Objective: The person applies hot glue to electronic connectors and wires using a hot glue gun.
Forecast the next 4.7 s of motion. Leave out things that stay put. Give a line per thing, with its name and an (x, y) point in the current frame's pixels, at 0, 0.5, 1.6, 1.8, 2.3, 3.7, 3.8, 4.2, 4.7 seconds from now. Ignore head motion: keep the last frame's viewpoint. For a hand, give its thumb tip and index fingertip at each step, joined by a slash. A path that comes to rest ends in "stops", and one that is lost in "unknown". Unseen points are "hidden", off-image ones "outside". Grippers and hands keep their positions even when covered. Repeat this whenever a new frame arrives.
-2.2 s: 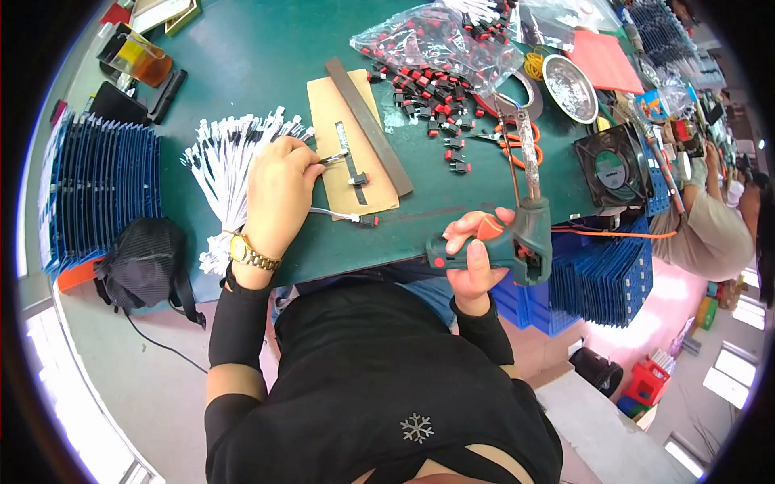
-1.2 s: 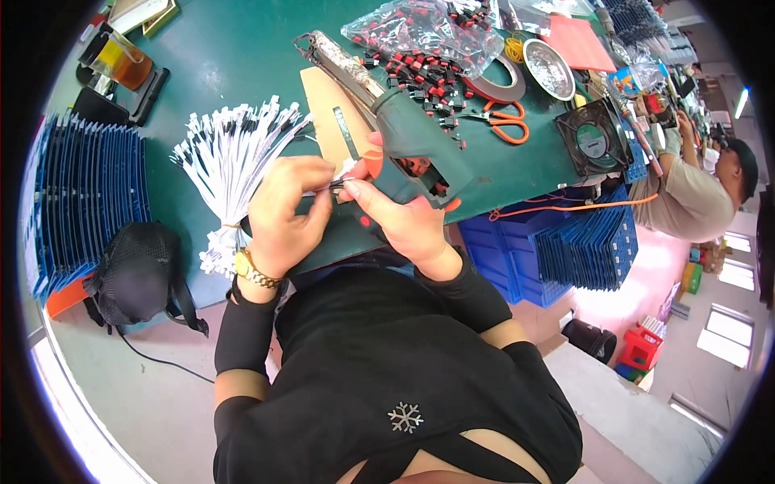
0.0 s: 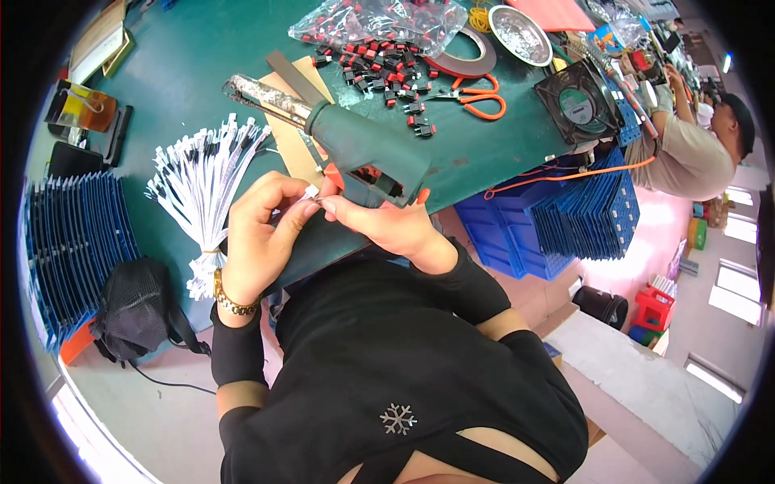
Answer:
green soldering gun with orange trigger: (351, 139) (355, 147) (441, 243) (441, 238) (442, 247) (404, 257) (403, 258) (410, 256) (443, 253)
white cable with connector: (310, 194) (307, 175) (302, 163) (299, 164) (303, 163) (309, 159) stops
left hand: (314, 209)/(308, 198) (302, 184)/(297, 182) (305, 173)/(298, 175) (303, 173)/(295, 175) (304, 171)/(298, 173) (308, 170)/(303, 171) stops
right hand: (327, 204)/(330, 183) (347, 190)/(351, 168) (416, 267)/(413, 248) (413, 266)/(410, 248) (413, 266)/(407, 252) (397, 267)/(398, 257) (397, 265)/(398, 257) (402, 263)/(403, 254) (419, 264)/(422, 257)

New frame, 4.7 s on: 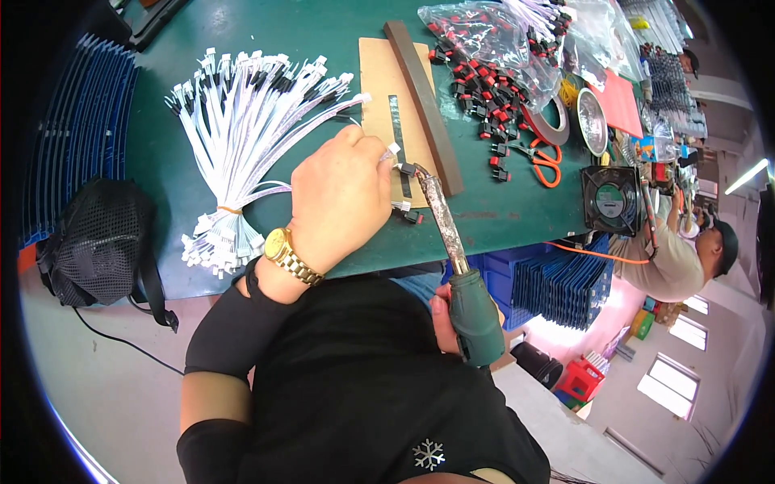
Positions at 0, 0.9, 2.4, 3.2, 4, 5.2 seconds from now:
green soldering gun with orange trigger: (467, 290) (462, 286) (490, 286) (497, 274) (502, 283) (494, 282)
white cable with connector: (391, 151) (389, 150) (394, 151) (397, 161) (399, 161) (386, 180)
left hand: (385, 162)/(377, 160) (382, 162)/(374, 160) (384, 162)/(378, 162) (386, 168)/(382, 162) (392, 168)/(389, 156) (375, 195)/(391, 176)
right hand: (440, 294)/(445, 288) (436, 297)/(439, 287) (450, 294)/(459, 281) (458, 297)/(467, 265) (456, 298)/(473, 273) (455, 296)/(467, 275)

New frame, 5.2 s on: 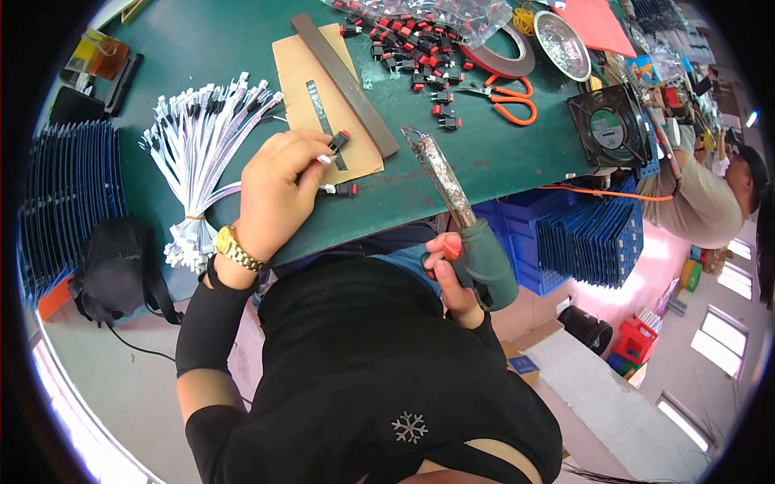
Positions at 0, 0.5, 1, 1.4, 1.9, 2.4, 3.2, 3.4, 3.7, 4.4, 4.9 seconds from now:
green soldering gun with orange trigger: (477, 242) (475, 239) (477, 234) (482, 227) (492, 223) (493, 227) (483, 230) (465, 225) (436, 216) (419, 213) (428, 214)
white cable with connector: (323, 159) (327, 150) (329, 135) (315, 126) (316, 151) (306, 152) (303, 140) (297, 136) (301, 135) (309, 137) (316, 132)
black and red push-button switch: (340, 140) (347, 140) (345, 134) (317, 98) (325, 107) stops
left hand: (318, 175)/(325, 154) (324, 158)/(330, 151) (320, 137)/(322, 127) (304, 128)/(309, 115) (307, 147)/(316, 141) (290, 147)/(308, 146) (312, 143)/(307, 136) (307, 140)/(303, 135) (308, 137)/(303, 133) (314, 140)/(307, 137) (317, 137)/(310, 135)
right hand: (435, 263)/(443, 238) (433, 262)/(438, 239) (435, 259)/(441, 236) (440, 255)/(447, 228) (450, 250)/(461, 221) (452, 255)/(462, 225) (440, 253)/(445, 229) (423, 244)/(426, 223) (404, 248)/(409, 225) (405, 239)/(404, 218) (407, 241)/(407, 225)

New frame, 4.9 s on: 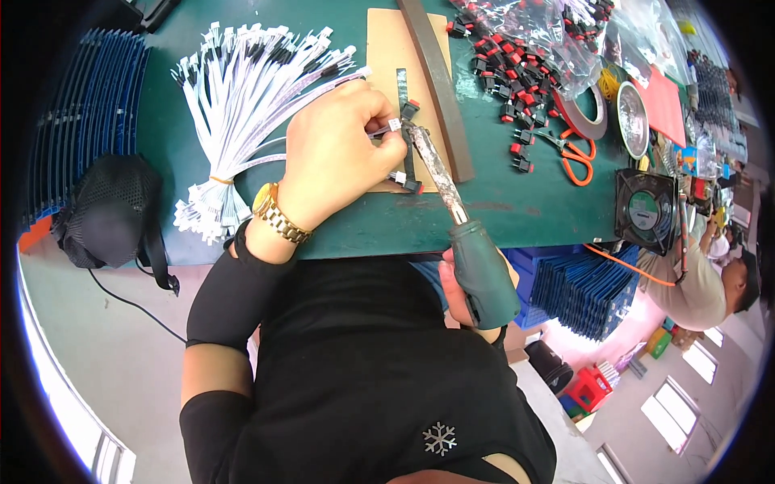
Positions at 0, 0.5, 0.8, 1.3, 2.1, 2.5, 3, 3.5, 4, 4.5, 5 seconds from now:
green soldering gun with orange trigger: (472, 244) (475, 252) (472, 247) (492, 264) (472, 247) (527, 234) (531, 145) (518, 152) (501, 175) (494, 183) (507, 181)
white cable with connector: (389, 127) (390, 127) (389, 126) (390, 125) (396, 120) (370, 98) (352, 158) (383, 197) (389, 207) (399, 228) (385, 238)
black and red push-button switch: (409, 110) (409, 110) (409, 110) (408, 110) (410, 110) (398, 100) (396, 167) (415, 204) (418, 223) (419, 234) (414, 238)
left hand: (388, 132)/(381, 127) (386, 133)/(381, 125) (387, 131)/(379, 123) (385, 127)/(377, 120) (392, 123)/(386, 110) (378, 105)/(372, 98) (366, 164)/(376, 149) (350, 198)/(347, 188) (370, 208)/(368, 192) (377, 231)/(371, 217) (376, 239)/(378, 223)
right hand: (443, 263)/(451, 250) (447, 262)/(454, 249) (444, 265)/(452, 251) (452, 266)/(463, 245) (436, 258)/(451, 240) (488, 255)/(504, 217) (443, 206)/(482, 134) (418, 209)/(463, 153) (418, 227)/(458, 177) (409, 240)/(449, 190) (410, 236)/(453, 182)

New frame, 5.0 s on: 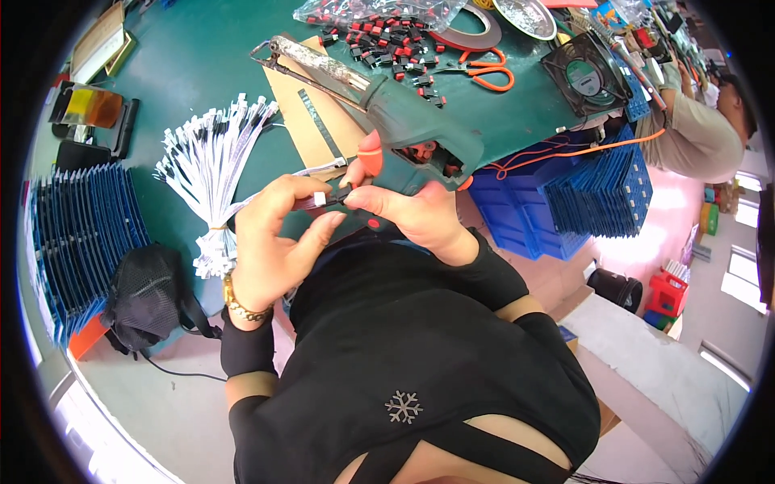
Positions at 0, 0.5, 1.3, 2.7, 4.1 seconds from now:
green soldering gun with orange trigger: (402, 117) (402, 116) (413, 133) (508, 151) (517, 147)
white cable with connector: (314, 201) (315, 201) (328, 205) (306, 238) (306, 238)
white cable with attached switch: (322, 168) (322, 168) (249, 200) (317, 244) (317, 244)
left hand: (331, 214)/(321, 200) (328, 213)/(323, 205) (342, 229)/(335, 198) (365, 73)/(364, 59) (313, 128)/(311, 118)
right hand: (352, 199)/(363, 143) (349, 200)/(359, 144) (367, 193)/(377, 148) (461, 179)/(473, 148) (465, 182)/(480, 142)

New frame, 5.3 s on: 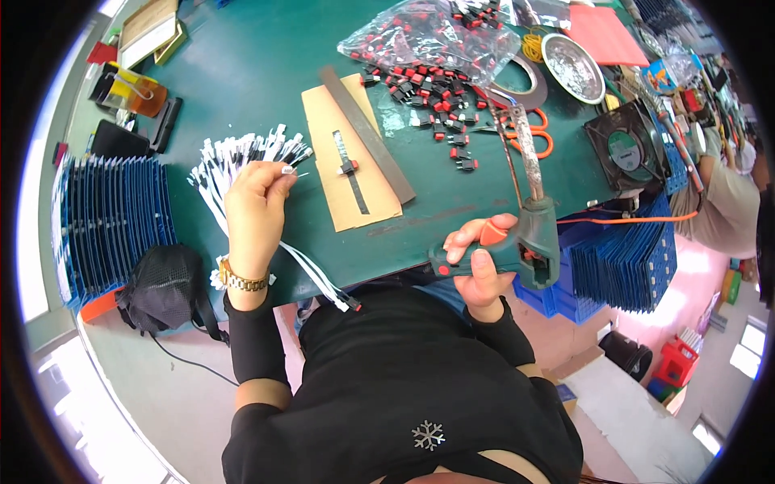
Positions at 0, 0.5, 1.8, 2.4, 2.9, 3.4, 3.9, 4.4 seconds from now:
green soldering gun with orange trigger: (535, 224) (513, 224) (435, 257) (444, 261) (460, 261) (471, 251) stops
white cable with connector: (288, 172) (310, 171) (327, 169) (329, 171) (329, 172) (328, 172) (333, 167) (329, 178)
left hand: (288, 178)/(288, 172) (315, 179)/(314, 176) (326, 176)/(321, 176) (328, 180)/(322, 178) (327, 178)/(326, 179) (328, 178)/(322, 175) (335, 174)/(328, 170) (339, 179)/(328, 179)
right hand: (479, 254)/(498, 213) (466, 269)/(478, 226) (424, 275)/(419, 263) (428, 280)/(424, 267) (429, 278)/(435, 261) (433, 278)/(432, 255) stops

